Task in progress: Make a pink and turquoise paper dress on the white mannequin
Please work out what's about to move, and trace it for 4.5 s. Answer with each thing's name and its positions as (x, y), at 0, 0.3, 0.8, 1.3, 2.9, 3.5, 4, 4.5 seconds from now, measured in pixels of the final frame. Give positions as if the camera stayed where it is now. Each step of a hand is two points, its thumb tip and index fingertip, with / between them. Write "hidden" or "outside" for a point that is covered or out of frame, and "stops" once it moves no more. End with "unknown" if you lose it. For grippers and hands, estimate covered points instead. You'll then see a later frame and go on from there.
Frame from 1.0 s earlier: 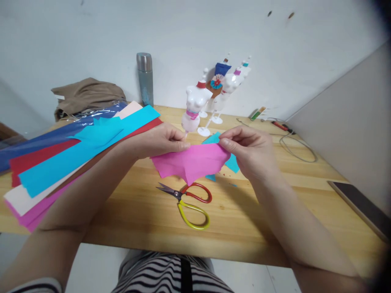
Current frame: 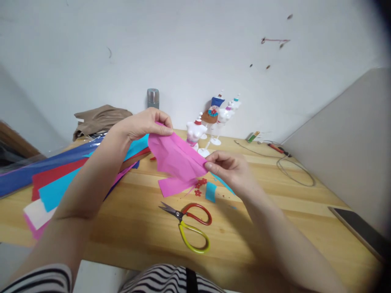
pink crepe paper piece: (178, 158) (186, 158) (197, 182) (215, 180) (173, 116) (193, 133) (222, 164) (223, 167)
scissors with red and yellow handles: (186, 220) (186, 220) (186, 220) (186, 220) (186, 220) (186, 220) (190, 217) (203, 226)
left hand: (172, 135)/(167, 135) (175, 149)/(168, 148) (202, 177)/(191, 178) (220, 165)/(208, 172) (156, 102)/(153, 101) (179, 114)/(178, 118) (210, 150)/(210, 154) (211, 153)/(207, 157)
right hand: (199, 165)/(205, 168) (211, 156)/(217, 162) (211, 166)/(215, 166) (237, 181)/(241, 186) (181, 158)/(183, 163) unknown

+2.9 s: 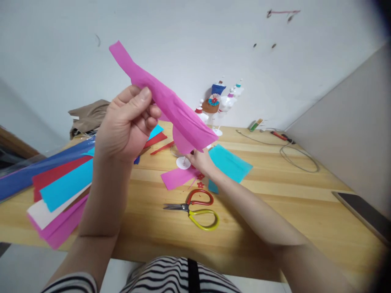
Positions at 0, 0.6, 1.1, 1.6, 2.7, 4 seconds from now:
pink crepe paper piece: (171, 106) (194, 124) (226, 156) (227, 158) (205, 142) (203, 145)
scissors with red and yellow handles: (192, 209) (192, 209) (193, 210) (208, 219) (257, 149) (228, 158)
left hand: (151, 91)/(147, 89) (177, 104)/(176, 107) (213, 142)/(212, 146) (214, 145)/(209, 149) (202, 125)/(198, 134) (204, 130)/(202, 137)

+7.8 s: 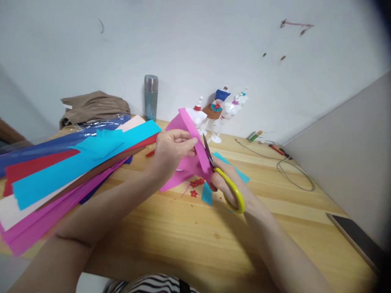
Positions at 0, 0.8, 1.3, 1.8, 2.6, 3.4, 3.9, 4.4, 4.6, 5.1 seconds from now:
left hand: (199, 139)/(198, 140) (199, 140)/(196, 141) (199, 139)/(196, 140) (201, 143)/(200, 144) (200, 143)/(201, 144) (200, 142)/(197, 142) (200, 142)/(198, 143) (200, 142)/(198, 142) (200, 142)/(199, 143) (202, 146)/(203, 146)
right hand: (204, 173)/(208, 179) (200, 170)/(205, 178) (202, 166)/(201, 177) (207, 168)/(207, 180) (203, 166)/(206, 180) (208, 169)/(207, 184) (203, 169)/(205, 182) stops

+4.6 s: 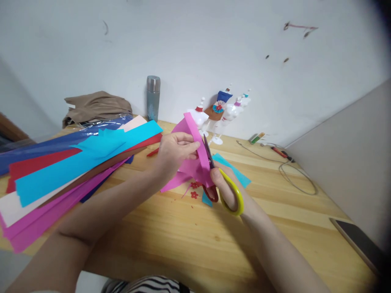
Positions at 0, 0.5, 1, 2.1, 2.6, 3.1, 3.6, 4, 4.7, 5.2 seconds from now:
pink crepe paper piece: (199, 151) (201, 154) (200, 151) (205, 152) (196, 143) (168, 119) (159, 153) (170, 177) (170, 162) (171, 165)
scissors with red and yellow handles: (216, 171) (216, 170) (230, 168) (234, 172) (231, 179) (174, 219) (168, 223) stops
left hand: (201, 143)/(200, 144) (203, 147)/(204, 146) (203, 143)/(201, 142) (207, 143)/(206, 140) (198, 132)/(195, 127) (166, 115)/(167, 113) (165, 139)/(174, 143) (171, 159)/(178, 162) (156, 144)/(150, 146) (156, 145)/(153, 144)
right hand: (208, 169)/(207, 184) (204, 169)/(207, 181) (223, 161)/(212, 169) (231, 171)/(213, 173) (223, 182)/(211, 181) (175, 231)/(173, 214) (191, 188)/(192, 167) (183, 166)/(190, 169) (192, 164)/(199, 169) (194, 163)/(203, 169)

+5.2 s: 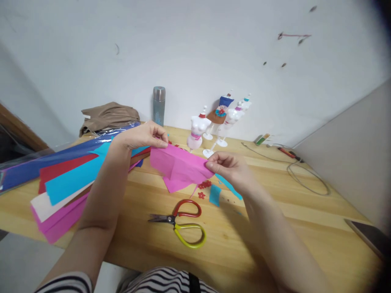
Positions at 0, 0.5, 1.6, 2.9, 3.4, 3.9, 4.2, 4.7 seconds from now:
pink crepe paper piece: (180, 166) (180, 132) (189, 126) (183, 133) (181, 134) (182, 135) stops
left hand: (166, 148)/(163, 148) (179, 106)/(174, 104) (202, 107)/(194, 108) unknown
right hand: (201, 164)/(209, 169) (196, 141)/(203, 149) (198, 142)/(200, 149) (198, 140)/(203, 147) (196, 139)/(204, 147) (196, 139)/(208, 140) (195, 139)/(197, 125) (196, 140)/(196, 133)

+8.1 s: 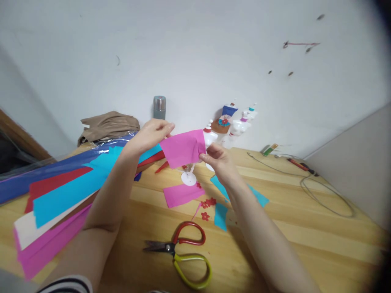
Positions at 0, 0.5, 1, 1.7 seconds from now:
pink crepe paper piece: (184, 148) (187, 148) (193, 151) (197, 146)

